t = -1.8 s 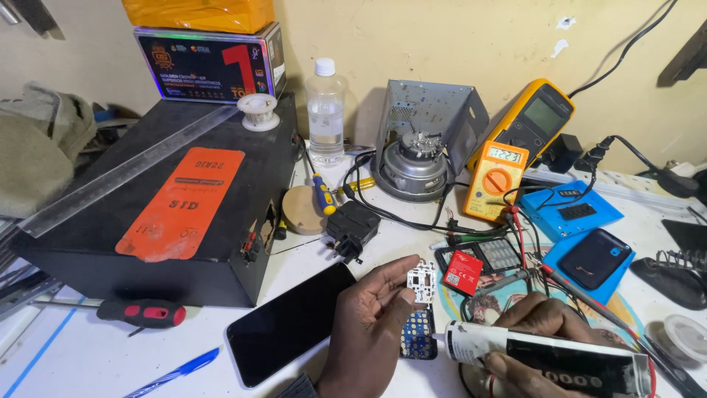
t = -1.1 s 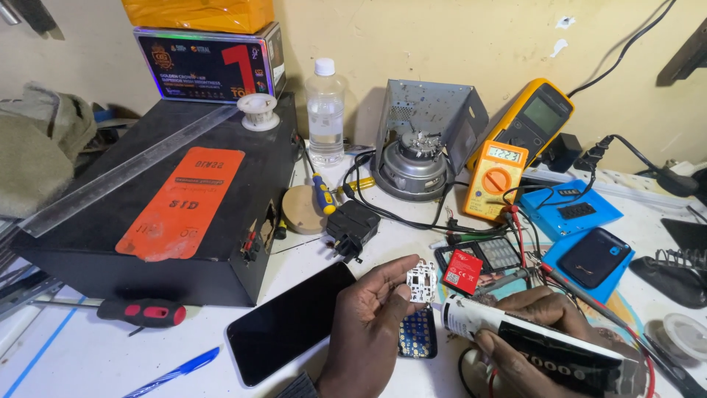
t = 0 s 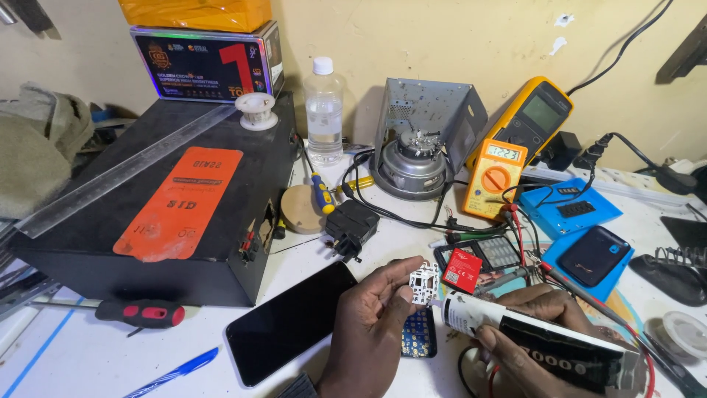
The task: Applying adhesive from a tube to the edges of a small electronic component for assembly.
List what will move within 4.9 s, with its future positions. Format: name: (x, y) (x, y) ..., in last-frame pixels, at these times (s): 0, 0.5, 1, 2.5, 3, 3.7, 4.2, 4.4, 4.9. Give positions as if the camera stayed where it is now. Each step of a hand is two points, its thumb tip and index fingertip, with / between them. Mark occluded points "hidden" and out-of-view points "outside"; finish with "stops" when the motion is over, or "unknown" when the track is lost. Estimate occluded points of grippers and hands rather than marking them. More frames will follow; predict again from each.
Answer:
small white perforated keypad membrane: (424, 283) (424, 285) (425, 298) stops
black and white adhesive tube: (539, 343) (538, 345) (559, 317) (541, 338) (538, 336) (555, 325) (559, 325) stops
left hand: (410, 289)/(422, 258) (408, 291)/(423, 260) (417, 289)/(424, 270) (425, 304)/(437, 279) (430, 305)/(442, 282) (425, 307)/(436, 276) stops
right hand: (481, 332)/(511, 316) (483, 331)/(508, 323) (524, 328)/(528, 313) (488, 330)/(515, 318) (487, 330)/(510, 318) (509, 318)/(519, 314) (519, 319)/(524, 315) (516, 322)/(526, 320) (521, 324)/(537, 320)

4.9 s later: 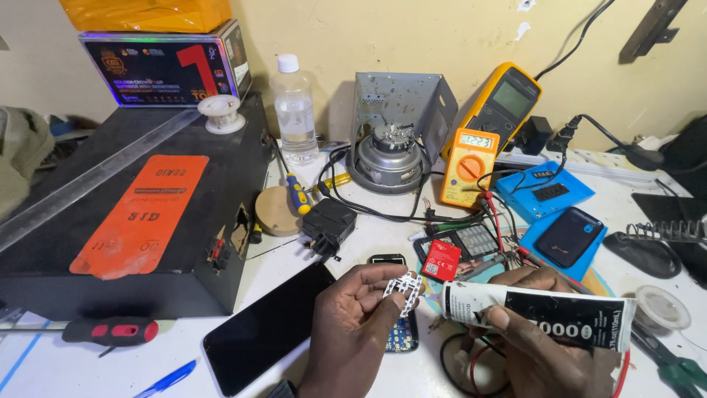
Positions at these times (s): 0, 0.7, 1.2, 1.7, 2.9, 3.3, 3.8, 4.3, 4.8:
black and white adhesive tube: (535, 313) (537, 314) (528, 316) (527, 315) (541, 303) (532, 305) (530, 306) (530, 305) (551, 288)
right hand: (495, 311)/(511, 306) (493, 314)/(509, 308) (482, 313)/(501, 302) (480, 313)/(503, 303) (506, 304)/(511, 296) (492, 299)/(499, 289) (484, 302)/(486, 293) (481, 305)/(488, 298) (523, 285)/(512, 278)

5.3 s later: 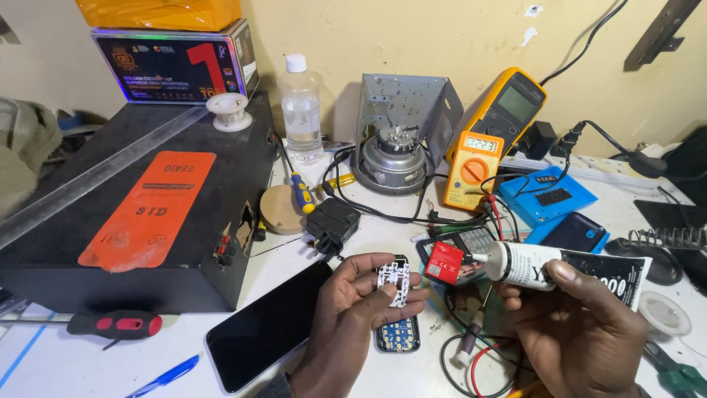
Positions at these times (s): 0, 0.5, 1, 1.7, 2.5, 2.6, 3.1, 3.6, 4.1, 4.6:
small white perforated keypad membrane: (394, 282) (389, 288) (393, 286) (395, 288) (398, 288) (398, 288) (396, 289) (396, 292) stops
black and white adhesive tube: (566, 272) (553, 278) (520, 294) (503, 312) (499, 314) (500, 314) (515, 300) (506, 308) (497, 313) (495, 311)
left hand: (397, 282)/(393, 263) (380, 279)/(395, 262) (379, 264)/(399, 261) (382, 269)/(403, 260) (388, 279)/(406, 259) (388, 280)/(407, 260) (387, 281)/(404, 263) (380, 282)/(404, 260) (388, 284)/(410, 263) (388, 284)/(410, 264)
right hand: (560, 268)/(536, 261) (541, 277)/(518, 273) (494, 296)/(494, 292) (459, 311)/(474, 310) (459, 316)/(476, 309) (459, 316)/(478, 310) (489, 303)/(482, 297) (466, 307)/(475, 299) (458, 313)/(476, 306) (454, 311)/(473, 303)

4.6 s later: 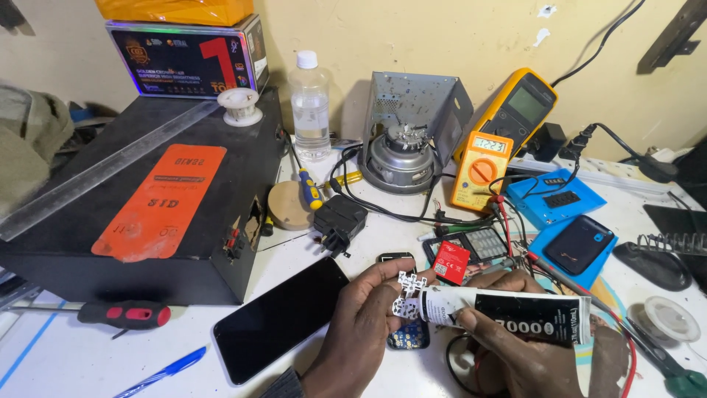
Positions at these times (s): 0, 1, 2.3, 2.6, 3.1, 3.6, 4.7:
black and white adhesive tube: (505, 313) (520, 311) (516, 311) (524, 310) stops
right hand: (463, 312)/(483, 304) (482, 304)/(498, 301) (478, 304)/(500, 289) (483, 300)/(494, 303) (478, 309)/(486, 289) (492, 300)/(509, 299) (478, 318)/(485, 296)

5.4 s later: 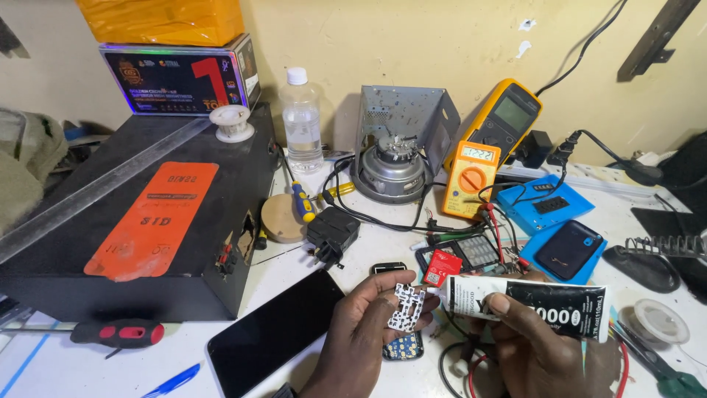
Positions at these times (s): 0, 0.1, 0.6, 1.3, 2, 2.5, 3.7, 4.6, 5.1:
small white perforated keypad membrane: (407, 307) (406, 308) (406, 311) (405, 258) hidden hidden (431, 260) stops
black and white adhesive tube: (527, 305) (524, 306) (519, 307) (611, 271) (600, 254) (385, 250) (438, 299) (426, 277) (382, 246)
left hand: (394, 294)/(418, 278) (395, 295)/(418, 279) (395, 298)/(422, 282) (384, 244)/(407, 236) (426, 227)/(426, 208) (410, 237)/(404, 229) (475, 310)/(434, 287) (457, 281)/(429, 255) (403, 253)/(390, 234)
right hand: (498, 295)/(506, 297) (492, 295)/(498, 285) (485, 314)/(491, 295) (622, 256)/(597, 248) (617, 258)/(574, 231) (489, 275)/(467, 253) (531, 270)/(528, 261) (610, 269)/(604, 266) (523, 301)/(493, 282)

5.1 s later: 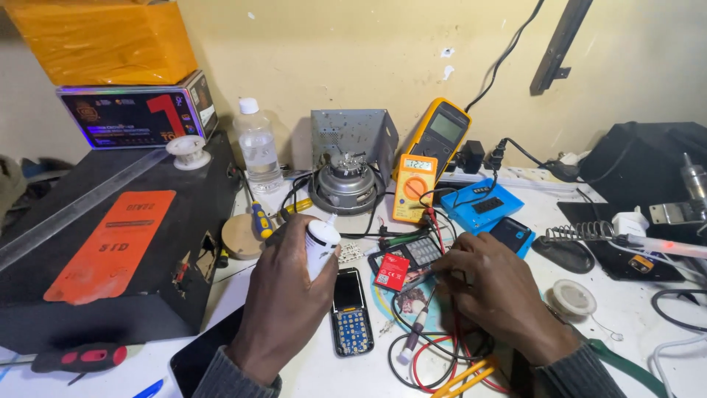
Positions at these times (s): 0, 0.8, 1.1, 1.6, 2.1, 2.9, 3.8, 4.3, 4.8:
black and white adhesive tube: (319, 248) (302, 249) (293, 243) (331, 261) (346, 271) (383, 296) (401, 314) (407, 315) (402, 310)
flat brown abrasive strip: (532, 356) (532, 356) (532, 356) (532, 356) (532, 356) (532, 356) (396, 285) (428, 264) (425, 279)
left hand: (337, 252)/(326, 236) (335, 245)/(322, 226) (319, 240)/(313, 219) (361, 266)/(360, 235) (373, 280)/(372, 256) (412, 300)/(399, 292) (420, 326)/(431, 291) (426, 333)/(417, 293) (402, 336)/(387, 302)
right hand: (454, 287)/(430, 274) (356, 252)/(356, 256) (325, 217)/(323, 222) (358, 241)/(339, 225) (367, 251)/(356, 242) (515, 313)/(507, 303) (440, 310)/(424, 272) (442, 285)/(443, 255) (445, 294)/(441, 266)

